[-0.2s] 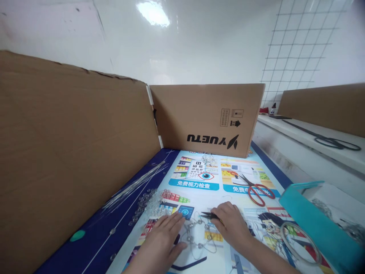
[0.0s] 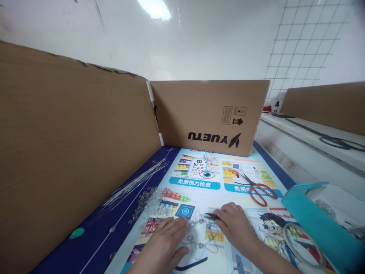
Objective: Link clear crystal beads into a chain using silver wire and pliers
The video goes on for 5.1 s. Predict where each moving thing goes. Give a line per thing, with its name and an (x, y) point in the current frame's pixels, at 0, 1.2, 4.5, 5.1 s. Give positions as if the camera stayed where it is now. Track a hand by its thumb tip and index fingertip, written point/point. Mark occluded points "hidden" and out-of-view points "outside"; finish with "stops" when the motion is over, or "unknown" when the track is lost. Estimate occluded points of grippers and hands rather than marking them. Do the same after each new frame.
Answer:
right hand: (218, 220)/(216, 216) (221, 211)/(218, 205) (218, 217)/(226, 226) (218, 217)/(225, 225)

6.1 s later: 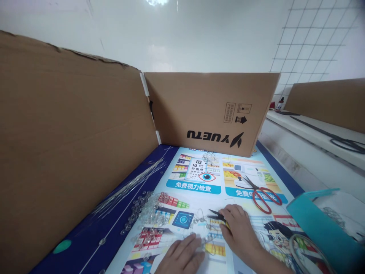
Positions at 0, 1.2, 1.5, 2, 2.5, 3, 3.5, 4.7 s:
left hand: (196, 267)/(203, 253) (190, 251)/(197, 226) (190, 247)/(197, 227) (192, 246)/(198, 228) (191, 247)/(197, 228) (174, 229)/(175, 232) (175, 249)/(190, 243) (172, 236)/(191, 219)
right hand: (225, 224)/(220, 215) (215, 230)/(208, 217) (213, 230)/(209, 221) (213, 227)/(212, 224) (214, 226)/(213, 225) (225, 219)/(217, 217) (224, 218)/(217, 219) (224, 219)/(218, 222)

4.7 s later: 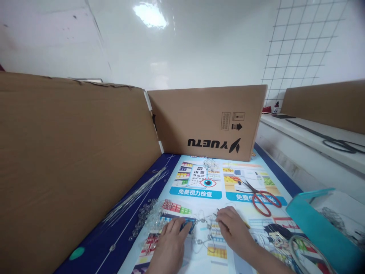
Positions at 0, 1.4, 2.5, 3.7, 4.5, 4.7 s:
yellow-handled pliers: (229, 218) (229, 218) (226, 219) (255, 223) (269, 229) (262, 229)
crystal bead and silver wire chain: (202, 231) (210, 231) (202, 232) (202, 228) stops
left hand: (175, 239)/(192, 223) (197, 232)/(215, 225) (184, 240)/(200, 238) (221, 258)/(223, 261) unknown
right hand: (223, 222)/(218, 224) (223, 222)/(217, 223) (229, 224)/(219, 216) (262, 207)/(254, 210) (267, 230)/(258, 219) (259, 231)/(251, 221)

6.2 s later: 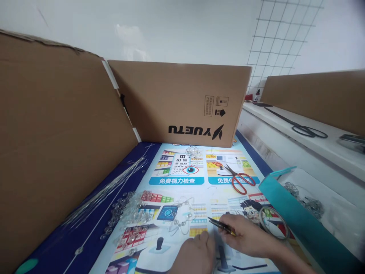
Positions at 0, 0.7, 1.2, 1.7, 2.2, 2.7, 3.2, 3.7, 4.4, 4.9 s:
yellow-handled pliers: (224, 227) (218, 257) (219, 216) (220, 206) (218, 220) (216, 226) (212, 225) (215, 227) (216, 224) (205, 202)
left hand: (205, 250)/(209, 247) (179, 227)/(177, 235) (206, 226)/(208, 228) (198, 209)/(199, 217) (198, 215)/(200, 225) (204, 221)/(203, 230) (207, 217)/(205, 228) (204, 221)/(206, 233) (205, 222)/(205, 234) (174, 202)/(174, 204)
right hand: (226, 236)/(224, 235) (226, 262)/(224, 261) (217, 219)/(220, 224) (219, 200)/(210, 201) (212, 223)/(216, 228) (213, 228)/(216, 234) (212, 225)/(210, 230) (214, 233)/(217, 238) (214, 227)/(215, 233) (205, 204)/(207, 209)

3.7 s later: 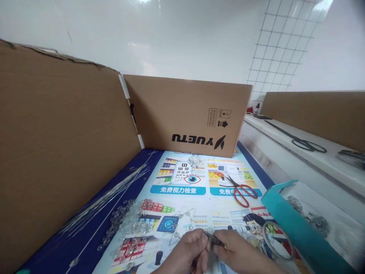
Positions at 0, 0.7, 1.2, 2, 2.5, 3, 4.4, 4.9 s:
yellow-handled pliers: (217, 241) (218, 238) (207, 214) (195, 209) (196, 209) (197, 208) (196, 211) (194, 212)
crystal bead and silver wire chain: (185, 222) (185, 222) (182, 226) (180, 227) (179, 226) (182, 227) (183, 227) (185, 228)
left hand: (207, 234)/(208, 248) (209, 235)/(208, 249) (175, 213)/(175, 215) (177, 211)/(179, 207) (173, 214)/(175, 211) (175, 217)/(181, 217) (178, 219)/(182, 219) (175, 223)/(180, 219)
right hand: (217, 248)/(220, 254) (217, 242)/(218, 249) (208, 217)/(209, 221) (199, 210)/(195, 210) (199, 211)/(195, 209) (199, 210)/(195, 208) (200, 213)/(197, 212) (199, 214)/(196, 213)

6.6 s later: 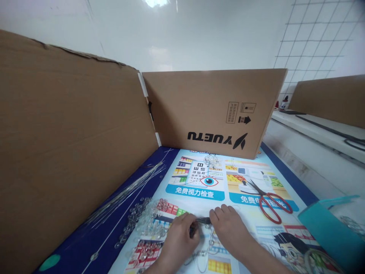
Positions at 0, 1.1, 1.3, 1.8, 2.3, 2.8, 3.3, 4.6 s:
yellow-handled pliers: (210, 221) (211, 224) (211, 222) (212, 221) (211, 223) (211, 223) (213, 221) (217, 224)
crystal bead and silver wire chain: (202, 241) (201, 244) (201, 244) (200, 242) (201, 243) (200, 243) (201, 243) (197, 246)
left hand: (192, 229)/(195, 230) (192, 231)/(197, 230) (192, 230)/(196, 229) (192, 229)/(197, 229) (192, 229)/(197, 229) (192, 229)/(197, 228) (193, 231)/(199, 225) (195, 218)/(197, 224)
right hand: (219, 221)/(212, 215) (220, 220)/(215, 222) (220, 220)/(215, 223) (221, 220)/(215, 222) (220, 219)/(215, 219) (218, 219)/(214, 221) (219, 220)/(213, 222) (224, 221)/(221, 224)

